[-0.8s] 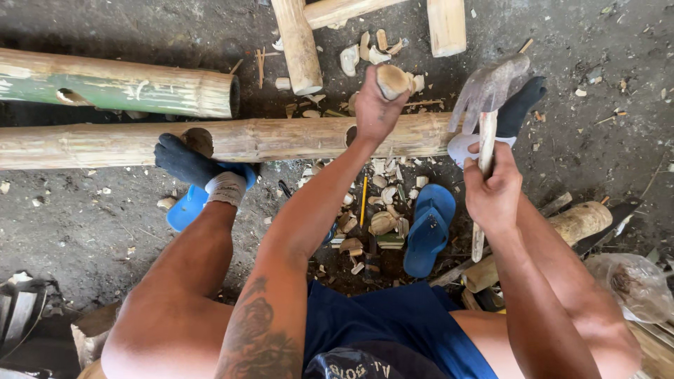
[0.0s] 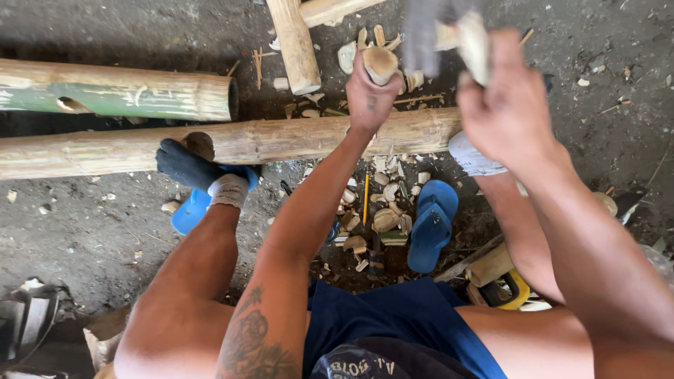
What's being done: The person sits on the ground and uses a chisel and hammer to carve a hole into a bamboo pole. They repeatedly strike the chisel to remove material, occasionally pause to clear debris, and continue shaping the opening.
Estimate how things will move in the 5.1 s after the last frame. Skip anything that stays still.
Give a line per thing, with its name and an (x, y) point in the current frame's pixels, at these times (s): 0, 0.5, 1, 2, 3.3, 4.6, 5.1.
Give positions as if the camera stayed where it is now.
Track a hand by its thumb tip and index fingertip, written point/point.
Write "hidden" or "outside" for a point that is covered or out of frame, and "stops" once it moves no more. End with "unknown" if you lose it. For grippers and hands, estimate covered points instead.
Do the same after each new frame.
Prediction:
claw hammer with wooden handle: (471, 44) (438, 12) (517, 54) (476, 146) (454, 123) (413, 163) (420, 169)
chisel with wooden handle: (378, 72) (376, 76) (383, 82) (364, 90) (385, 125) (379, 144) (383, 149)
left hand: (394, 71)/(374, 49) (395, 81)/(379, 64) (395, 90)/(380, 78) (385, 87)/(375, 76) (399, 143)/(395, 111) (401, 131)/(400, 113) (399, 160)/(405, 129)
right hand: (468, 85)/(475, 60) (433, 57)/(439, 39) (471, 48)/(478, 36) (469, 166)/(472, 156) (447, 166)/(462, 145) (433, 185)/(445, 170) (430, 191)/(441, 172)

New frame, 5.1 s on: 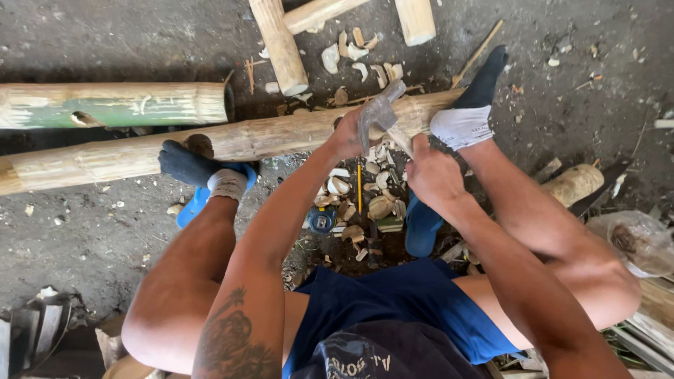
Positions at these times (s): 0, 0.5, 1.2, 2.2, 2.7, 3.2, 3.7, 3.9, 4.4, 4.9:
claw hammer with wooden handle: (400, 137) (409, 130) (411, 120) outside (438, 11) (404, 85) (446, 78) (389, 77) (359, 92) (367, 117)
chisel with wooden handle: (366, 126) (361, 112) (326, 48) (342, 54) (349, 61) (366, 86) (348, 71) (342, 76) (337, 95) (344, 113)
left hand: (382, 134)/(385, 104) (372, 127)/(363, 95) (342, 41)/(310, 18) (354, 69)/(355, 52) (358, 74)/(357, 61) (381, 92)/(380, 68) (360, 78)/(354, 52) (356, 84)/(348, 55) (358, 101)/(342, 71) (367, 115)/(362, 90)
right hand: (412, 157)/(420, 138) (412, 152)/(420, 138) (410, 136)/(410, 132) (454, 1)/outside (425, 52)/(427, 36) (407, 110)/(411, 99) (438, 100)/(438, 95) (393, 107)/(397, 88) (380, 106)/(380, 87) (379, 139)/(385, 125)

